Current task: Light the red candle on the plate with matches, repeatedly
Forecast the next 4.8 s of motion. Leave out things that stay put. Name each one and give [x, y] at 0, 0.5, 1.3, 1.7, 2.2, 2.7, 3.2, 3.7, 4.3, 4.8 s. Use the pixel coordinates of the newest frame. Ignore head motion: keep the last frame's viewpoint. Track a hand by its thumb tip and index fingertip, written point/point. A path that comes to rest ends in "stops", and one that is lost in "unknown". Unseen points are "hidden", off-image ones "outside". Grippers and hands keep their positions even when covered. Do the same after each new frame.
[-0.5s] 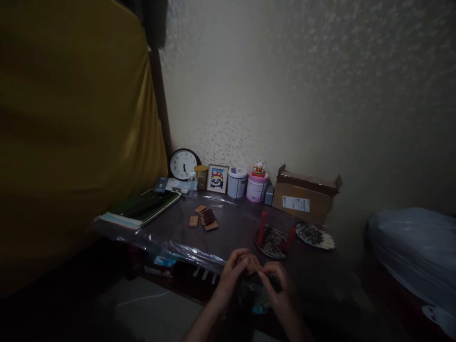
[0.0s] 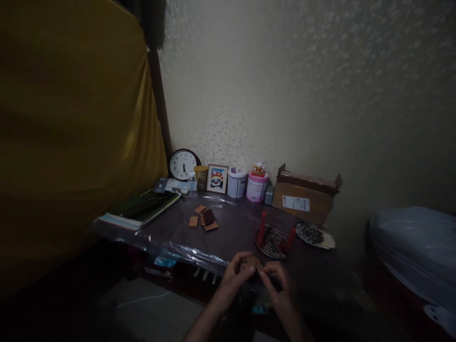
brown cardboard matchbook: [252, 263] [250, 261] [253, 262] [253, 259] [255, 260] [255, 258] [249, 252] [252, 254] [256, 262] [257, 265]
wooden matchstick: hidden [285, 254] [267, 258] [272, 256] [264, 259] [264, 261] [271, 254] [268, 251] [265, 261] [270, 262]
left hand: [252, 267]/[251, 255] [245, 260]/[248, 254] [250, 267]/[252, 258] [250, 266]/[252, 256] [249, 265]/[252, 256] [249, 264]/[250, 256] [245, 259]/[247, 249] [247, 260]/[248, 253] [251, 269]/[249, 260] [252, 272]/[251, 264]
right hand: [262, 272]/[263, 275] [279, 258]/[282, 256] [273, 258]/[273, 259] [275, 258]/[272, 255] [269, 262]/[266, 261] [266, 265]/[263, 262] [275, 257]/[273, 255] [272, 257]/[268, 254] [273, 271]/[266, 265] [278, 270]/[273, 268]

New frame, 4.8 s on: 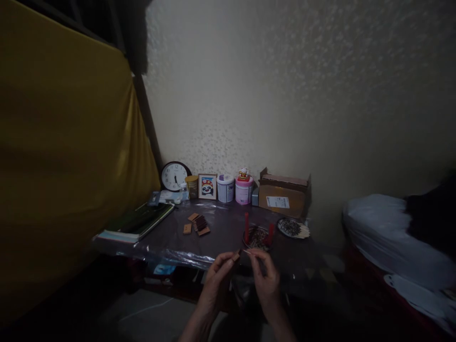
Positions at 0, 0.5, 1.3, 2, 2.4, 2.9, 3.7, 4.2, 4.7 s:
brown cardboard matchbook: [237, 256] [237, 256] [235, 257] [213, 265] [208, 274] [209, 274] [217, 252] [225, 232] [221, 233]
wooden matchstick: [247, 252] [244, 253] [255, 246] [256, 246] [256, 243] [256, 239] [256, 229] [254, 221] [252, 212]
left hand: [232, 261]/[232, 255] [232, 261]/[233, 257] [231, 260]/[231, 256] [210, 268]/[211, 262] [203, 277]/[206, 272] [201, 278]/[205, 273] [210, 257]/[213, 254] [220, 235]/[222, 232] [216, 237]/[219, 234]
right hand: [253, 257]/[249, 256] [251, 260]/[247, 259] [260, 249]/[258, 251] [263, 248]/[260, 251] [262, 246]/[260, 248] [261, 241]/[259, 243] [262, 230]/[260, 231] [260, 223]/[259, 224] [258, 214]/[259, 215]

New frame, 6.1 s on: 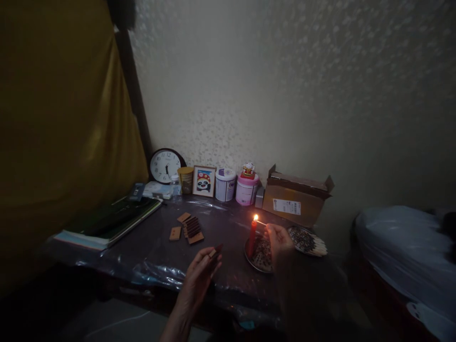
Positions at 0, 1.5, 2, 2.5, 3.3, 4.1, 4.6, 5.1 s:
wooden matchstick: [261, 223] [261, 223] [266, 222] [270, 236] [256, 260] [290, 264] [293, 270] [308, 279]
right hand: [268, 225]/[268, 228] [270, 225]/[268, 224] [271, 227]/[266, 227] [284, 235]/[282, 241] [270, 257]/[271, 265] [288, 255]/[289, 264] [306, 265]/[309, 274] [299, 263]/[300, 277]

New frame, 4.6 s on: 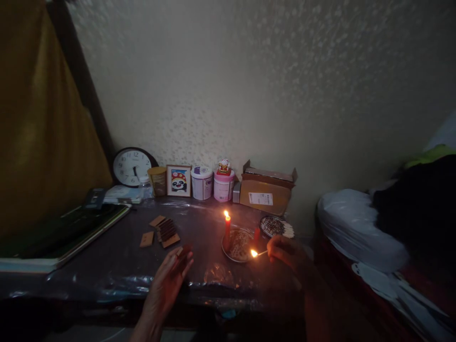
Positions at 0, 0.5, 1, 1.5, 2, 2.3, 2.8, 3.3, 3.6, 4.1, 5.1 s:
brown cardboard matchbook: [185, 251] [186, 251] [185, 250] [191, 250] [203, 255] [205, 256] [205, 254] [205, 255] [204, 257] [209, 273] [212, 279]
wooden matchstick: [261, 254] [271, 259] [256, 249] [296, 228] [288, 224] [288, 224] [288, 226] [288, 226] hidden hidden hidden
left hand: [175, 256]/[179, 251] [176, 256]/[180, 251] [175, 256]/[179, 250] [182, 255]/[187, 249] [193, 260]/[199, 254] [196, 261]/[202, 255] [198, 260]/[203, 255] [196, 260]/[200, 254] [198, 262]/[202, 257] [205, 282]/[208, 269] [211, 291]/[213, 275]
right hand: [271, 248]/[273, 255] [263, 247]/[265, 259] [263, 243]/[265, 249] [302, 229]/[301, 232] [292, 221]/[292, 221] [292, 223]/[292, 222] [292, 223]/[293, 221] [294, 221]/[294, 222] [295, 227]/[291, 227] [217, 275]/[215, 271] [218, 286]/[217, 281]

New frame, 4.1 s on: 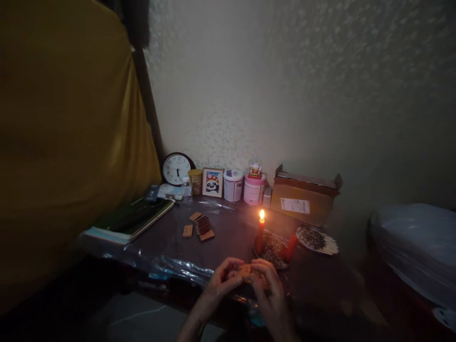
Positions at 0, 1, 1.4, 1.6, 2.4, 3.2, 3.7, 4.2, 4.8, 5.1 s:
left hand: [242, 280]/[244, 268] [248, 289]/[249, 275] [248, 287]/[248, 273] stops
right hand: [253, 276]/[251, 272] [254, 287]/[252, 282] stops

